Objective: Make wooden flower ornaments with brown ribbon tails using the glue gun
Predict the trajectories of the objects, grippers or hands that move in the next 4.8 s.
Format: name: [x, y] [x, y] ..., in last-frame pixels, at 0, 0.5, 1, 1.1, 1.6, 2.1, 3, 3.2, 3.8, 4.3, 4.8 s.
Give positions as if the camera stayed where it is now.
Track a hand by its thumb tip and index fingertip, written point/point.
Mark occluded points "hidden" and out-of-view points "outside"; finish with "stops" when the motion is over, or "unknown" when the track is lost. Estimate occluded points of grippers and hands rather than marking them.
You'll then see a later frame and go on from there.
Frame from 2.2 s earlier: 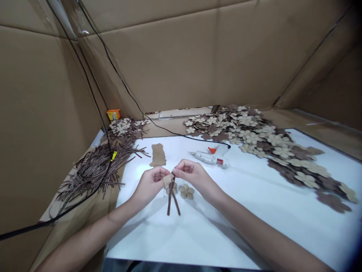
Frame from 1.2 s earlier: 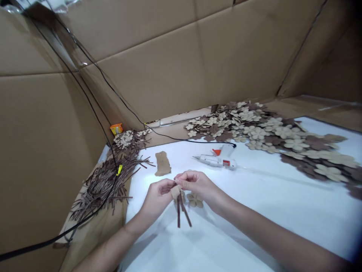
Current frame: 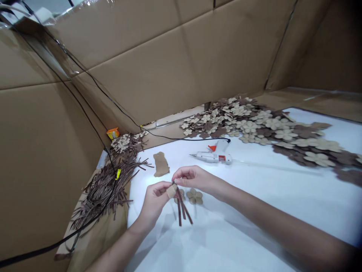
folded brown ribbon strip: [180, 199] [181, 196] [179, 192] [178, 192] [178, 194] [174, 193] [177, 191] [177, 193] [175, 196] stops
left hand: [178, 187]/[179, 189] [180, 189]/[184, 194] [176, 186]/[186, 192] [177, 187]/[186, 193] [175, 182]/[179, 185] [178, 184]/[180, 186] [174, 183]/[178, 189] [173, 185]/[178, 192] [169, 187]/[175, 195] [171, 188]/[176, 195] [170, 189]/[174, 197]
right hand: [174, 181]/[174, 182] [174, 179]/[177, 184] [173, 177]/[176, 183] [174, 177]/[176, 182] [172, 176]/[175, 182] [173, 177]/[174, 182] [174, 179]/[175, 185] [174, 181]/[175, 186] [173, 184]/[174, 189] [172, 185]/[173, 190] [172, 182]/[172, 188]

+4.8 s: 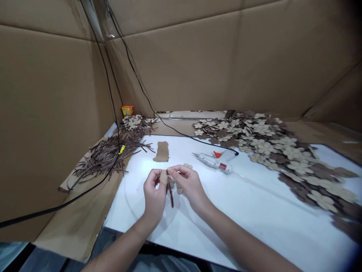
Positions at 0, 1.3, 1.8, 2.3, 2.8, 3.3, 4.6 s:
folded brown ribbon strip: [167, 178] [166, 191] [177, 188] [178, 190] [177, 188] [178, 191] [178, 191]
left hand: [166, 171]/[167, 179] [174, 184]/[174, 193] [181, 187]/[179, 194] [184, 188]/[182, 195] [179, 188]/[178, 192] [178, 191]/[179, 194] [178, 192]/[175, 196]
right hand: [171, 166]/[168, 171] [190, 186]/[180, 180] [186, 184]/[186, 189] [186, 186]/[187, 192] [186, 184]/[185, 189] [190, 189]/[188, 192] [186, 188]/[187, 187]

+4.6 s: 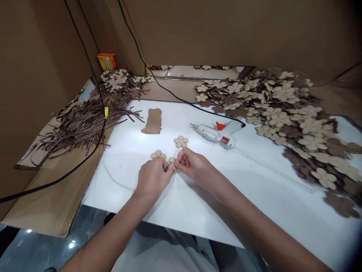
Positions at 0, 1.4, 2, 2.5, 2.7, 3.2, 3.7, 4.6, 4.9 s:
folded brown ribbon strip: [169, 168] hidden [165, 181] [163, 180] [164, 177] stops
folded brown ribbon strip: hidden hidden hidden hidden hidden hidden [110, 92] [179, 106] [174, 117]
left hand: [168, 168]/[164, 174] [165, 174]/[174, 167] [167, 173]/[178, 167] [167, 174]/[176, 164] [165, 176]/[169, 170] [169, 176]/[174, 169] [168, 176]/[173, 171] [164, 175]/[176, 165] [165, 175]/[176, 166]
right hand: [177, 164]/[180, 163] [180, 163]/[181, 162] [180, 163]/[183, 161] [177, 163]/[183, 160] [179, 158]/[180, 157] [116, 106]/[110, 102] [106, 90]/[107, 92] [186, 85]/[181, 94] [174, 101]/[180, 97]

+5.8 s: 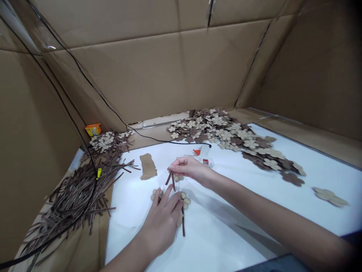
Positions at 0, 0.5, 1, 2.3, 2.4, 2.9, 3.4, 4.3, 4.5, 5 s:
folded brown ribbon strip: [171, 178] [185, 186] [189, 186] [186, 178] [185, 179] [179, 181] [179, 184] stops
left hand: [177, 214]/[184, 202] [178, 213]/[183, 201] [178, 214]/[183, 202] [190, 168]/[189, 170] [190, 168]/[188, 171] [187, 171]/[183, 178] [184, 173]/[185, 181] stops
right hand: [169, 167]/[171, 170] [179, 173]/[180, 173] [180, 179]/[182, 176] [189, 165]/[186, 167] [189, 165]/[186, 167] [184, 169]/[182, 174] [181, 172]/[179, 176] stops

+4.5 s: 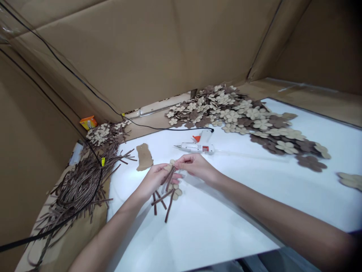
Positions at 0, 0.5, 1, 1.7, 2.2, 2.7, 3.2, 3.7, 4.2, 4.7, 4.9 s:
folded brown ribbon strip: [170, 177] [169, 177] [171, 175] [170, 176] [168, 177] [168, 171] [168, 169] [166, 168] [166, 167] [165, 163] [163, 163]
tan five-petal flower cutout: [173, 164] [173, 164] [173, 164] [173, 164] [173, 164] [173, 164] [173, 164] [174, 165] [177, 170] [174, 174] [173, 177]
left hand: [176, 166]/[179, 170] [175, 166]/[179, 170] [175, 166]/[176, 164] [174, 165]/[176, 170] [176, 165]/[174, 168] [172, 162]/[172, 169] [171, 162]/[169, 170] [170, 162]/[166, 169] [169, 162]/[166, 169] [168, 159]/[165, 166] [167, 159]/[164, 167]
right hand: [173, 164]/[174, 168] [172, 163]/[173, 168] [173, 163]/[174, 167] [172, 163]/[173, 169] [172, 163]/[173, 168] [171, 161]/[173, 167] [170, 160]/[172, 168] [181, 168]/[169, 158] [176, 184]/[172, 155] [178, 176]/[180, 173] [180, 184]/[184, 179]

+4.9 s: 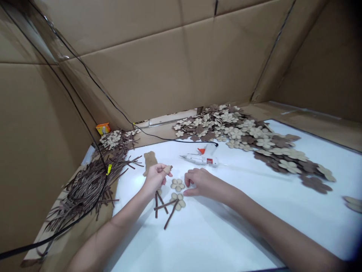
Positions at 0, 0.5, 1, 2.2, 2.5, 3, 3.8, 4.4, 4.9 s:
folded brown ribbon strip: [170, 169] [177, 180] [174, 184] stops
left hand: [174, 165]/[170, 173] [181, 177]/[176, 183] [176, 184]/[174, 189] [172, 188]/[173, 192] [172, 189]/[173, 192] [173, 188]/[173, 190] stops
right hand: [184, 192]/[189, 188] [178, 176]/[179, 181] [180, 182]/[180, 187] [182, 184]/[181, 182] [179, 182]/[181, 181] [180, 185]/[180, 180] [178, 185]/[178, 178] stops

